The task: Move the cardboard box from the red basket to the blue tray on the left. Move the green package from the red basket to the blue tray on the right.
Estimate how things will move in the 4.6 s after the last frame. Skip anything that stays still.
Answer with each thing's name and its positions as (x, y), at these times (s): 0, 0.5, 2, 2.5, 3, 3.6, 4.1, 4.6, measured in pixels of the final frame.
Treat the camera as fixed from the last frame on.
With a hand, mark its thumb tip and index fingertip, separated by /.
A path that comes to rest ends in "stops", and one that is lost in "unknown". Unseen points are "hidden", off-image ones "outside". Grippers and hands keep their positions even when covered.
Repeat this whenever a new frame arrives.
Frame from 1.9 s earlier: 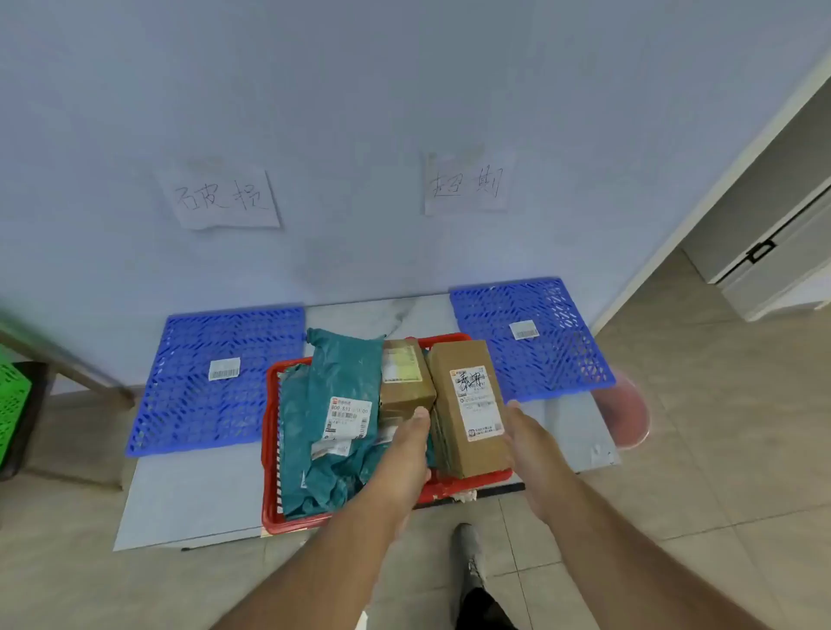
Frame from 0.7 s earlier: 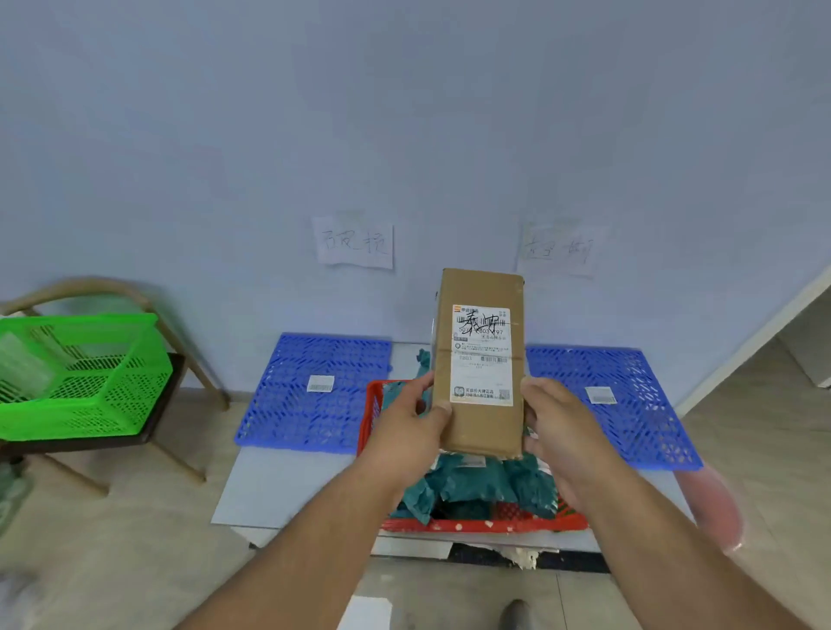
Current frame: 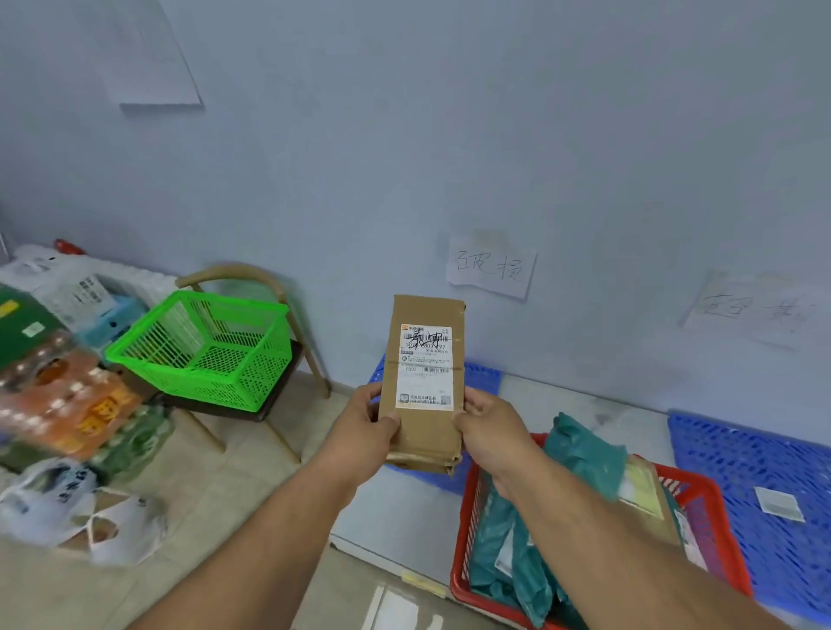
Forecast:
long cardboard box: (426, 379) (406, 364) (391, 357) stops
narrow green package: (571, 487) (571, 487) (571, 487) (563, 507) (544, 486) (779, 496) outside (785, 464)
left hand: (391, 418)/(391, 389) (371, 381)/(382, 363) (444, 416)/(438, 398) (549, 516)/(542, 488) (532, 505)/(556, 474) outside outside (818, 465)/(830, 449)
right hand: (454, 416)/(440, 388) (414, 384)/(406, 366) (456, 406)/(459, 409) (632, 546)/(616, 538) (589, 501)/(578, 485) outside outside outside/(820, 445)

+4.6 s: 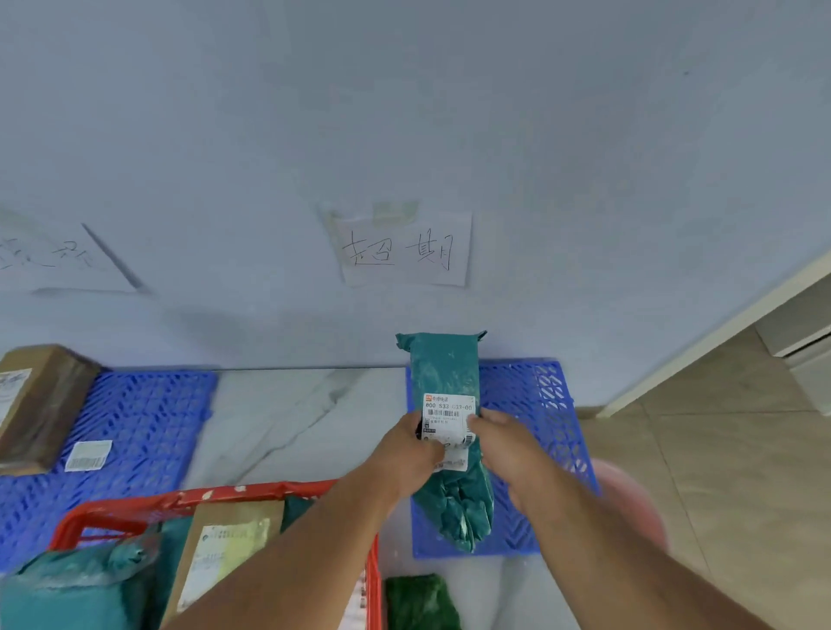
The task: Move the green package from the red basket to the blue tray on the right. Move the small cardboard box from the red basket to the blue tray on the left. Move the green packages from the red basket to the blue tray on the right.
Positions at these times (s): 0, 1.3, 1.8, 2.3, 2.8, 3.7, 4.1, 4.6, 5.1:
narrow green package: (449, 431) (427, 411) stops
small cardboard box with yellow label: (227, 552) (227, 552) (204, 588) (51, 514) outside (96, 391) stops
green package with white label: (75, 595) (75, 595) (75, 595) (75, 595) (75, 595) (75, 595) (75, 595) outside outside
left hand: (437, 454)/(454, 425) (125, 567)/(136, 538) outside outside outside (24, 435)/(45, 410) (3, 488)/(26, 480) outside outside
right hand: (474, 421)/(457, 416) (262, 566)/(276, 558) (237, 619)/(224, 609) (92, 605)/(80, 593) outside (83, 423)/(96, 420) (55, 474)/(89, 451) outside outside

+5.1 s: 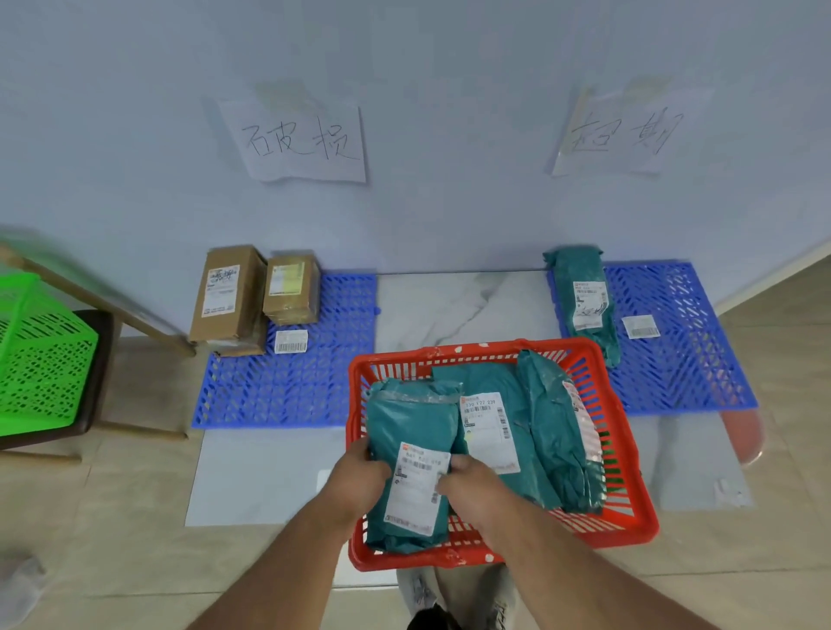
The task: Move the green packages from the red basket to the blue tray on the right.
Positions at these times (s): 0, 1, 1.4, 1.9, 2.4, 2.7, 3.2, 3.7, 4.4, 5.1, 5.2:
green package with white label: (410, 464) (746, 429) (799, 401) (755, 343) (655, 299) (645, 295) stops
green package with white label: (491, 433) (491, 433) (491, 433) (491, 433) (491, 433) (491, 433) (491, 433) (491, 433) (495, 434) (515, 400) (541, 385)
left hand: (386, 478)/(399, 445) (777, 450)/(771, 394) (804, 423)/(809, 388) (774, 355)/(765, 328) (661, 303)/(655, 294) (662, 312)/(640, 298) (700, 400)/(692, 378) (552, 497)/(532, 475) (483, 462)/(467, 455) (503, 433)/(508, 412) (526, 420)/(535, 400)
right hand: (442, 487)/(428, 476) outside outside (830, 350)/(812, 339) (687, 298)/(679, 300) (687, 305)/(678, 308) (728, 374)/(710, 378) (684, 465)/(682, 470) (531, 441)/(531, 455) (549, 423)/(535, 415) (580, 400)/(565, 402)

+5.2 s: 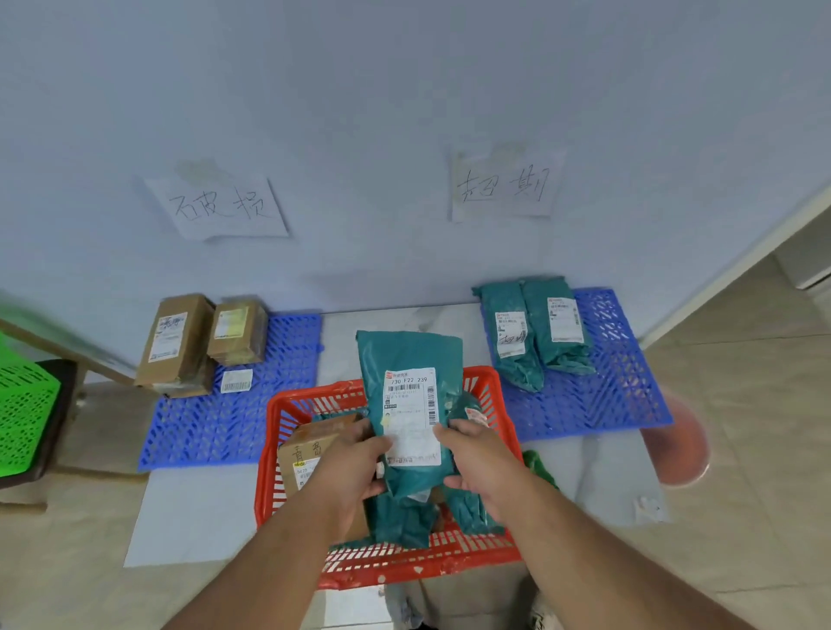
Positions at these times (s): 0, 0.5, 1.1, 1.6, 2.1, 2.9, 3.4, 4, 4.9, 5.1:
green package with white label: (412, 412) (548, 382) (643, 358) (631, 320) (602, 316) stops
green package with white label: (473, 422) (473, 422) (473, 422) (473, 422) (473, 422) (473, 422) (473, 422) (469, 451) (555, 385) (567, 369)
left hand: (388, 443)/(398, 425) (565, 425)/(547, 400) (655, 390)/(650, 366) (648, 331)/(644, 320) (628, 337)/(597, 332) (481, 472)/(481, 460) (473, 495)/(463, 486) (466, 445)/(447, 446) (532, 390)/(532, 362) (551, 369)/(548, 362)
right hand: (436, 423)/(429, 426) (616, 400)/(605, 410) (700, 369)/(685, 374) (674, 326)/(658, 320) (649, 330)/(637, 335) (537, 450)/(526, 449) (535, 476)/(522, 477) (502, 459)/(491, 464) (582, 399)/(570, 396) (593, 370)/(575, 381)

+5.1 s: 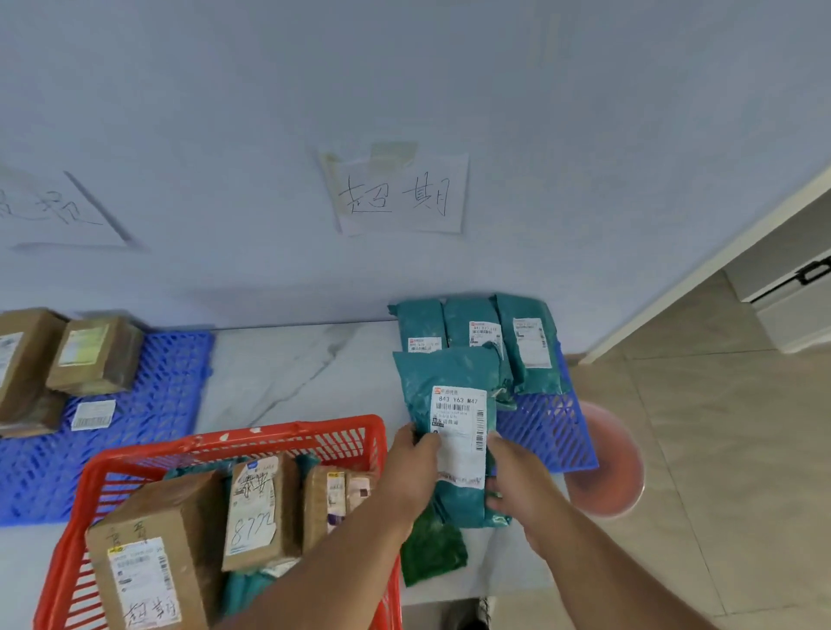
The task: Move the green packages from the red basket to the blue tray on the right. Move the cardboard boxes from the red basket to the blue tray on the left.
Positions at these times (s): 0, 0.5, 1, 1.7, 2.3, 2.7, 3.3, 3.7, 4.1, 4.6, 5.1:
green package with white label: (456, 433) (436, 411) (443, 408) stops
small cardboard box marked 8772: (261, 510) (261, 510) (261, 510) (261, 510) (253, 517) (162, 527) (43, 449) (90, 356) (149, 349) stops
left hand: (433, 435)/(436, 421) (437, 427)/(420, 406) (423, 482)/(406, 446) (218, 564)/(202, 537) (221, 577)/(230, 557) outside/(83, 609) outside (32, 401)/(54, 373) (113, 375)/(129, 358) (80, 410)/(89, 398) (44, 500)/(68, 471)
right hand: (485, 435)/(464, 448) (461, 421)/(454, 430) (453, 457)/(447, 453) (276, 538)/(273, 545) (273, 550)/(262, 546) (178, 593)/(170, 582) (35, 530)/outside (87, 386)/(59, 376) (151, 373)/(132, 364) (131, 381)/(154, 377) (158, 494)/(163, 489)

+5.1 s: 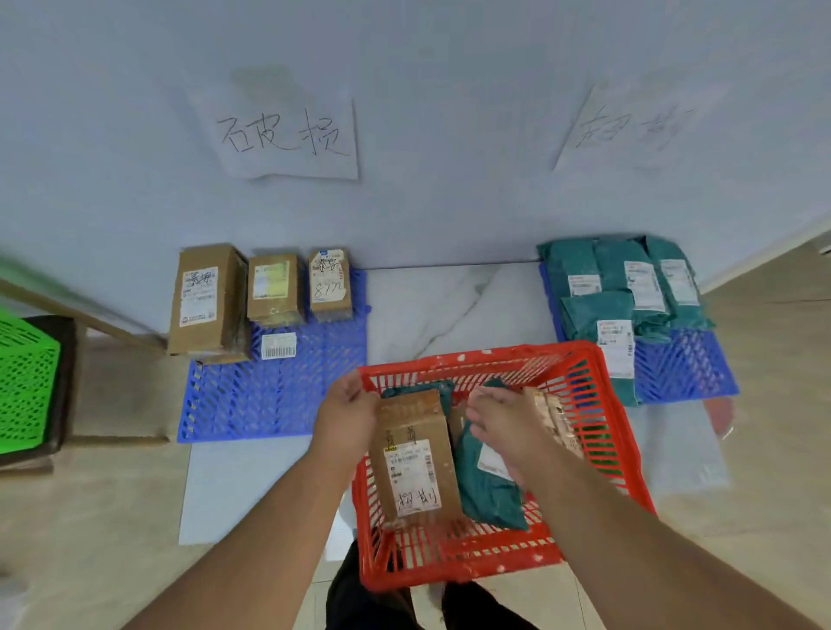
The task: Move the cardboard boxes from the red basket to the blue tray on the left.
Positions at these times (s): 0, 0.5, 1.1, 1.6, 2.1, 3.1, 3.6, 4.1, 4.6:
large cardboard box with handwriting: (413, 459) (413, 459) (422, 458) (437, 453) (398, 422) (177, 497) (183, 417) (193, 408) (195, 411)
left hand: (375, 401)/(386, 377) (404, 483)/(407, 459) (407, 492)/(409, 471) (423, 497)/(414, 459) (345, 468)/(350, 424) (76, 590)/(98, 542) (139, 445)/(146, 421) (150, 445)/(157, 411) (227, 487)/(234, 459)
right hand: (468, 397)/(462, 394) (484, 449)/(478, 442) (460, 474)/(451, 460) (470, 483)/(469, 467) (449, 459)/(429, 444) (218, 533)/(187, 514) (195, 427)/(188, 420) (206, 426)/(239, 410) (308, 503)/(318, 473)

